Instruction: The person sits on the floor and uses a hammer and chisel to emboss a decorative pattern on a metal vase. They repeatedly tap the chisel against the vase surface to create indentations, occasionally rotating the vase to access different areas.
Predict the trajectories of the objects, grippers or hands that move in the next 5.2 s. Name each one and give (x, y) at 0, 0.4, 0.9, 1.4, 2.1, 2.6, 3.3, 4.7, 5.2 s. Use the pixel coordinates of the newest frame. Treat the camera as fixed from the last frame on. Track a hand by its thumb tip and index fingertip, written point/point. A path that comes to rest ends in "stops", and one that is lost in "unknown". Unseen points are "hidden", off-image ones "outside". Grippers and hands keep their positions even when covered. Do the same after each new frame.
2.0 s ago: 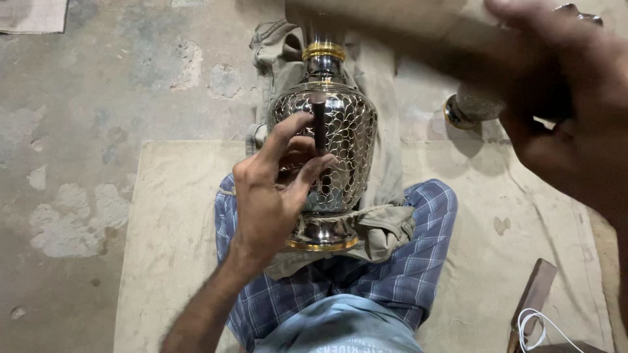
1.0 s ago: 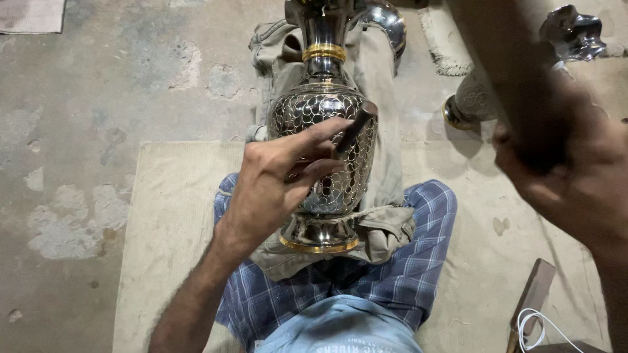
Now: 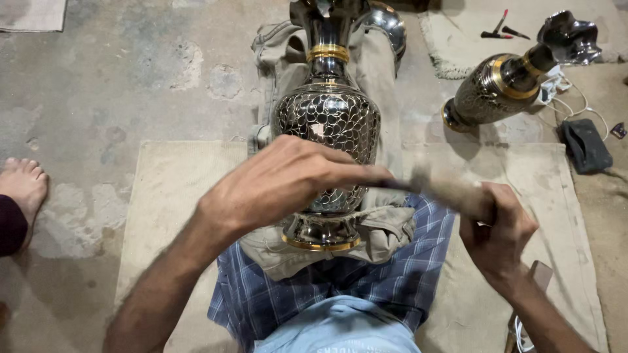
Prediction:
flat wooden mallet stick: (453, 193) (441, 152) (465, 121) (408, 70) (381, 90) (445, 135) (433, 148) (522, 149) (514, 197)
dark metal chisel: (389, 183) (360, 131) (365, 140) (352, 125) (309, 135) (296, 132) (323, 133) (396, 149) (403, 167)
left hand: (339, 172)/(388, 178) (336, 159)/(356, 122) (338, 164)/(363, 130) (335, 153)/(345, 122) (325, 156)/(304, 123) (306, 159)/(291, 121) (321, 163)/(318, 122) (350, 155)/(390, 137) (367, 155)/(396, 150)
right hand: (466, 202)/(483, 186) (468, 201)/(474, 152) (543, 158)/(547, 112) (510, 103)/(497, 40) (501, 100)/(444, 34) (483, 186)/(476, 127) (460, 191)/(471, 141) (463, 208)/(495, 179) (440, 223)/(460, 212)

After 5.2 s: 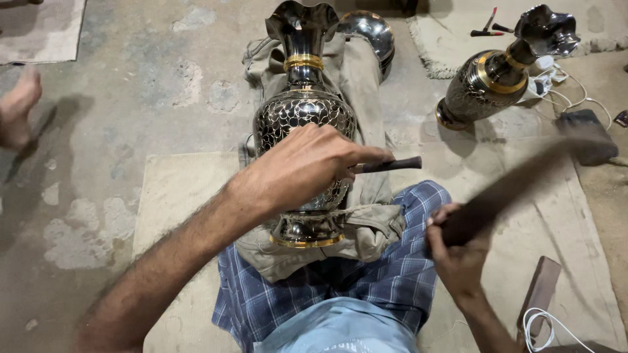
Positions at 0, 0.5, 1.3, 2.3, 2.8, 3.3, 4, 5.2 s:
flat wooden mallet stick: (505, 191) (452, 179) (434, 221) (474, 228) (529, 164) (525, 100) (505, 205) (441, 197)
dark metal chisel: (389, 166) (387, 167) (391, 191) (394, 184) (382, 158) (355, 143) (385, 173) (383, 164)
left hand: (352, 156)/(381, 150) (352, 179)/(382, 155) (359, 173)/(396, 176) (356, 173)/(396, 168) (340, 155)/(374, 142) (331, 175)/(349, 138) (345, 182)/(377, 166) (345, 181)/(377, 153)
right hand: (434, 221)/(453, 209) (418, 233)/(448, 201) (412, 249)/(433, 230) (424, 239)/(448, 231) (457, 206)/(496, 186) (479, 180)/(506, 140) (447, 231)/(470, 207) (433, 243)/(459, 196)

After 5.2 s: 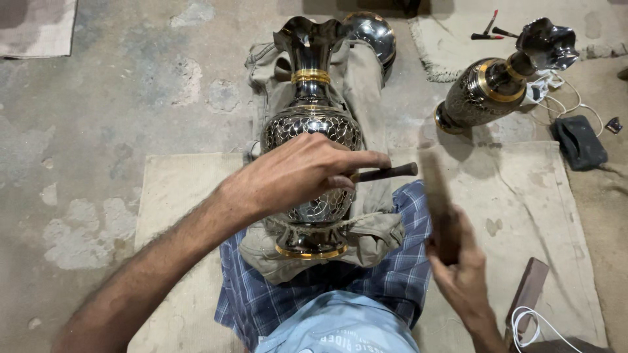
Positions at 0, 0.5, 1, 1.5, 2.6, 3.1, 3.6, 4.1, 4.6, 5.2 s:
flat wooden mallet stick: (439, 203) (457, 225) (464, 229) (474, 237) (454, 212) (472, 215) (469, 112) (377, 81) (352, 103) (319, 72)
dark metal chisel: (385, 174) (387, 183) (386, 184) (387, 184) (385, 188) (386, 186) (358, 140) (315, 129) (302, 151) (281, 141)
left hand: (348, 190)/(379, 162) (352, 180)/(383, 170) (355, 184)/(388, 172) (350, 185)/(381, 174) (340, 175)/(382, 175) (339, 170)/(383, 172) (335, 164)/(354, 129) (319, 158)/(310, 124) (317, 166)/(298, 145) (309, 160)/(275, 137)
right hand: (429, 247)/(456, 203) (444, 246)/(470, 210) (441, 246)/(482, 219) (434, 250)/(453, 236) (442, 237)/(468, 212) (449, 226)/(475, 211) (482, 166)/(513, 127) (482, 94)/(442, 40) (459, 87)/(379, 49) (421, 64)/(353, 23)

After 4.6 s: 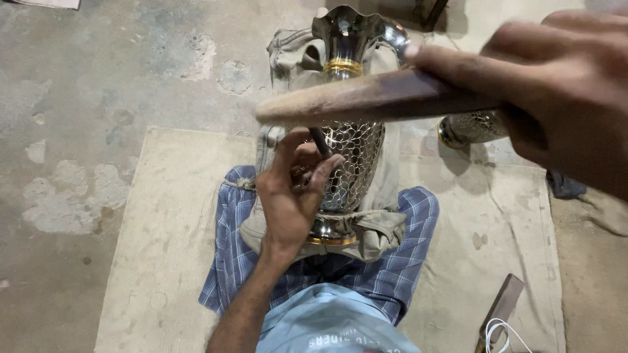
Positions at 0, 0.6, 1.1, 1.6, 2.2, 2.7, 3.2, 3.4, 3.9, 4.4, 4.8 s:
flat wooden mallet stick: (383, 98) (357, 62) (354, 78) (422, 73) (523, 175) (443, 122) (523, 54) (471, 46) (390, 89) (430, 134) (445, 174)
dark metal chisel: (320, 140) (301, 127) (307, 127) (366, 129) (387, 158) (367, 135) (339, 121) (336, 125) (314, 127) (381, 154) (385, 171)
left hand: (332, 157)/(317, 133) (325, 150)/(296, 123) (326, 149)/(303, 121) (344, 152)/(361, 123) (353, 168)/(383, 152) (342, 156)/(364, 127) (334, 153)/(336, 116) (335, 153)/(334, 116) (326, 152)/(310, 121) (347, 175)/(376, 151) (342, 167)/(378, 164)
right hand: (486, 97)/(421, 49) (456, 70)/(401, 20) (449, 77)/(411, 7) (497, 126)/(483, 67) (494, 174)/(505, 168) (498, 151)/(491, 112) (499, 108)/(537, 30) (494, 112)/(493, 34) (480, 111)/(427, 73) (468, 177)/(473, 134) (477, 203)/(491, 181)

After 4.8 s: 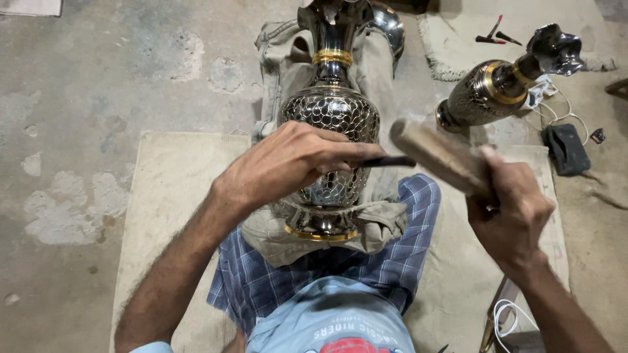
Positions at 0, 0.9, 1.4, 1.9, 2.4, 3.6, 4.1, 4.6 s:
flat wooden mallet stick: (444, 160) (433, 100) (403, 19) (326, 41) (296, 31) (375, 32) (425, 61) (550, 129)
dark metal chisel: (383, 162) (318, 103) (313, 112) (301, 113) (304, 116) (324, 108) (343, 110) (392, 146)
left hand: (339, 161)/(375, 155) (333, 137)/(316, 94) (328, 136)/(306, 102) (323, 139)/(296, 109) (327, 140)/(298, 110) (335, 140)/(317, 104) (339, 137)/(341, 99) (350, 159)/(387, 143)
right hand: (479, 187)/(492, 164) (511, 142)/(483, 96) (469, 60)/(436, 12) (425, 78)/(392, 40) (436, 73)/(390, 9) (475, 70)/(449, 15) (501, 101)/(482, 39) (473, 171)/(515, 140)

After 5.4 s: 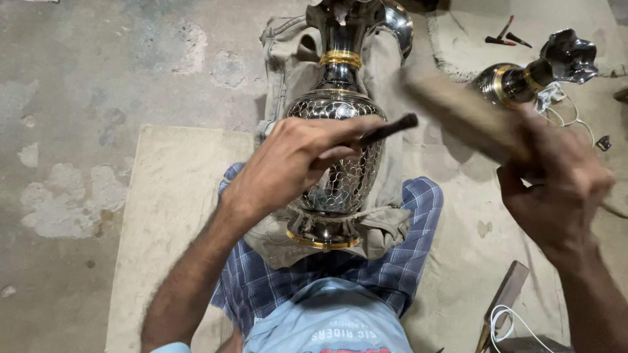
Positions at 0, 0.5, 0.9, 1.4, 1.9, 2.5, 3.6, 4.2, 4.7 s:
flat wooden mallet stick: (471, 120) (447, 141) (473, 115) (441, 36) (345, 25) (347, 24) (395, 48) (451, 81) (483, 152)
dark metal chisel: (387, 129) (388, 115) (392, 125) (353, 98) (316, 102) (317, 105) (339, 102) (358, 102) (381, 139)
left hand: (348, 152)/(377, 127) (349, 142)/(379, 110) (357, 151)/(389, 116) (337, 134)/(345, 98) (330, 133)/(315, 101) (334, 132)/(315, 105) (340, 140)/(332, 96) (341, 129)/(357, 92) (345, 159)/(382, 134)
right hand: (520, 157)/(520, 121) (482, 193)/(479, 137) (524, 156)/(549, 117) (524, 94)/(511, 27) (463, 56)/outside (475, 68)/(445, 1) (492, 88)/(469, 23) (490, 136)/(498, 76) (479, 174)/(499, 148)

